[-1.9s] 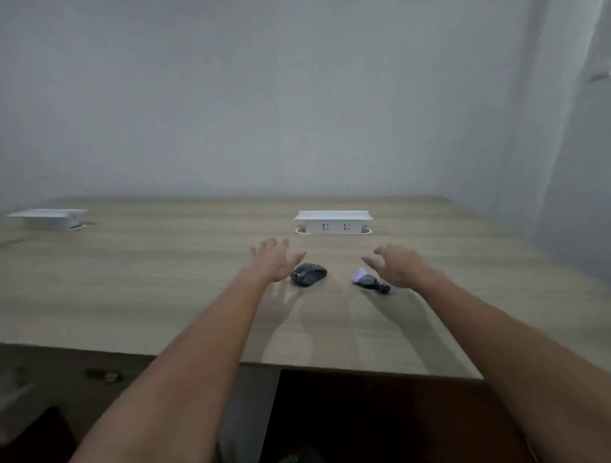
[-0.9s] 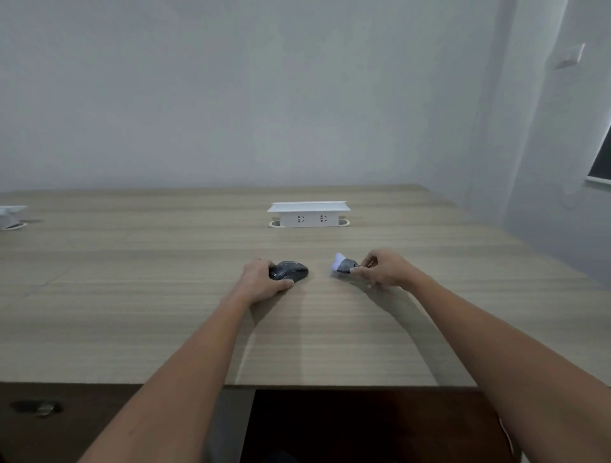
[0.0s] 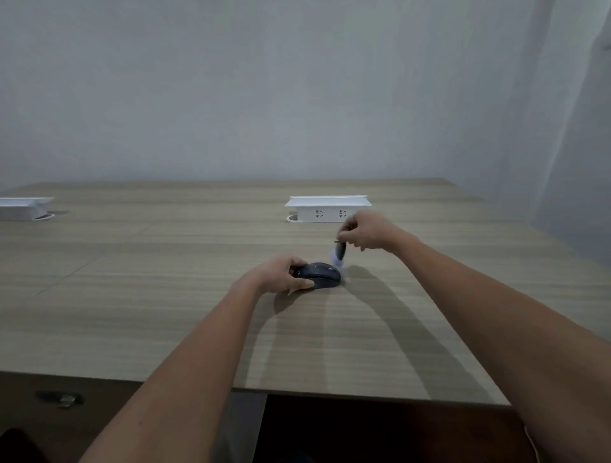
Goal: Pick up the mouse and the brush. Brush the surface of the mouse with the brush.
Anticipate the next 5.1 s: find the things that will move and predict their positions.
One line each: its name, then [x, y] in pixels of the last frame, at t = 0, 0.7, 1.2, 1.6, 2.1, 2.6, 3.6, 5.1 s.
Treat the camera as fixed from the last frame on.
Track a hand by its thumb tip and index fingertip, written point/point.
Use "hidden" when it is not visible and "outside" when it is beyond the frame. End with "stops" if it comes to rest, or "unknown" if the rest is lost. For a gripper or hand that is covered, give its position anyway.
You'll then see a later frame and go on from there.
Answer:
small black brush with white bristles: [340, 250] [336, 248] [355, 258] [341, 248] [348, 255] [343, 258] [348, 256] [331, 250]
right hand: [341, 236]/[341, 243] [341, 238]/[343, 246] [352, 245]/[351, 250] [346, 239]/[345, 245] [349, 244]/[349, 249] [346, 248]/[345, 251] [349, 245]/[348, 250] [336, 242]/[338, 249]

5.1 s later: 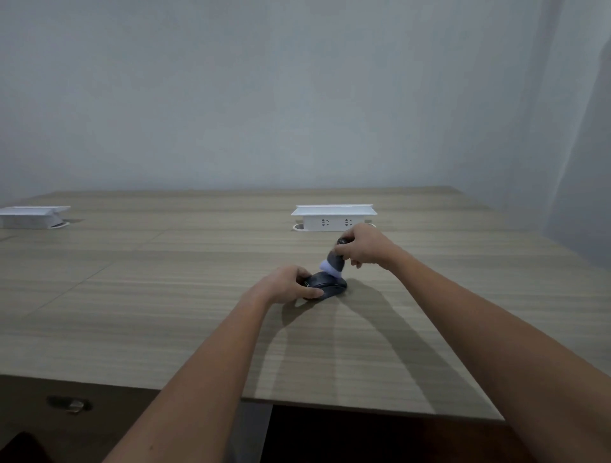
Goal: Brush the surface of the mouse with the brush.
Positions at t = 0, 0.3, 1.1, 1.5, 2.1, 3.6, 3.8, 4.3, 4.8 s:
small black brush with white bristles: [336, 260] [339, 256] [362, 272] [347, 274] [339, 279] [345, 274] [351, 274] [340, 280] [352, 271]
left hand: [321, 291]/[316, 290] [323, 293]/[316, 288] [323, 278]/[314, 273] [321, 275]/[317, 276] [317, 271]/[316, 275] stops
right hand: [341, 252]/[343, 258] [344, 252]/[346, 259] [367, 266]/[361, 269] [353, 270]/[349, 271] [343, 273]/[339, 276] [346, 267]/[342, 270] [351, 267]/[348, 271] [341, 271]/[338, 276] [353, 263]/[352, 268]

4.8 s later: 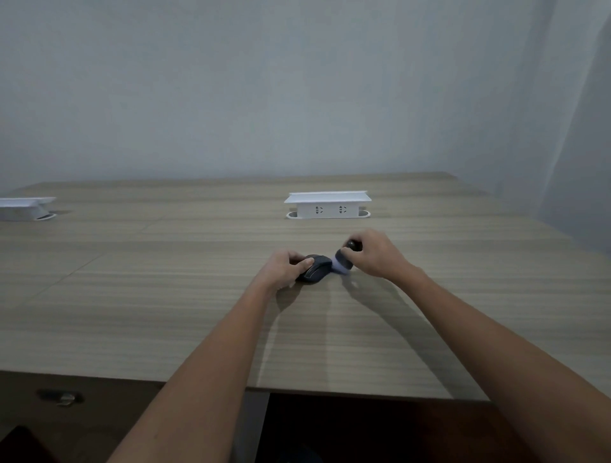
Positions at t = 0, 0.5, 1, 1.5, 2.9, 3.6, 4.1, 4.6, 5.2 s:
black computer mouse: [314, 268] [312, 268] [325, 274] [323, 274] [329, 275] [330, 277] [330, 275] [329, 277] [323, 278]
small black brush with white bristles: [346, 258] [342, 262] [346, 256] [342, 249] [334, 253] [340, 252] [355, 249] [335, 249] [344, 253]
left hand: [311, 258]/[311, 263] [310, 258]/[310, 264] [310, 256]/[310, 264] [314, 280]/[319, 250] [321, 285]/[322, 272] [322, 287]/[320, 273] [324, 288]/[321, 274] [324, 289]/[320, 276] [327, 292]/[312, 270]
right hand: [347, 250]/[346, 255] [345, 253]/[347, 263] [348, 247]/[350, 254] [345, 234]/[349, 243] [336, 243]/[340, 251] [343, 245]/[344, 250] [349, 240]/[355, 247] [341, 241]/[346, 250] [347, 245]/[351, 252]

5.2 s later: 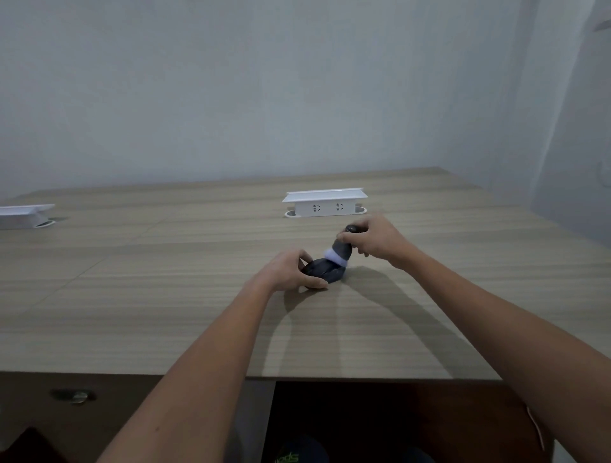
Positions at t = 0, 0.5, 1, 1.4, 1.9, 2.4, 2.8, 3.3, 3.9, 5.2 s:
small black brush with white bristles: [343, 247] [355, 259] [344, 261] [347, 261] [344, 260] [354, 255] [356, 254] [335, 268] [347, 255] [352, 254]
left hand: [328, 286]/[313, 266] [312, 259]/[317, 257] stops
right hand: [346, 239]/[350, 246] [360, 254]/[356, 254] [348, 255]/[345, 254] [347, 255]/[344, 255] [342, 252]/[339, 253] [350, 250]/[348, 252] [354, 246]/[351, 249] [336, 259]/[335, 261] [347, 249]/[344, 250] [352, 249]/[349, 250]

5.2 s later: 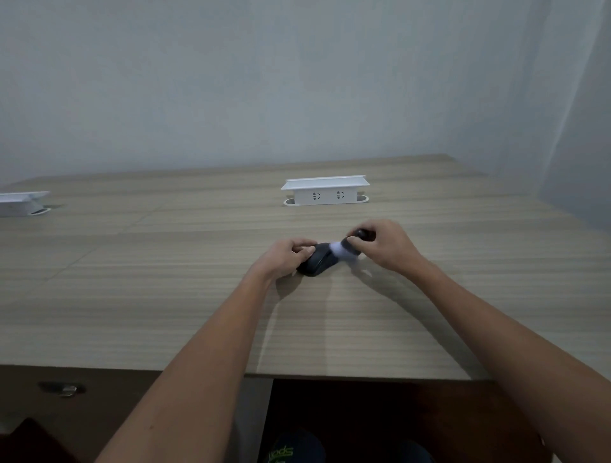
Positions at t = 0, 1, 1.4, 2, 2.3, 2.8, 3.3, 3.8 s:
small black brush with white bristles: [351, 244] [338, 236] [356, 246] [354, 250] [353, 251] [349, 259] [354, 249] [354, 253]
left hand: [311, 247]/[316, 243] [296, 256]/[298, 250] [307, 266]/[316, 244] [313, 265]/[319, 247] [313, 265]/[318, 246] [316, 260]/[311, 249] [312, 259]/[318, 250] [314, 258]/[319, 253]
right hand: [352, 239]/[348, 240] [342, 228]/[342, 233] [357, 238]/[353, 241] [351, 242]/[350, 245] [348, 244]/[347, 245] [350, 250]/[347, 254] [354, 242]/[349, 245] [353, 246]/[349, 249]

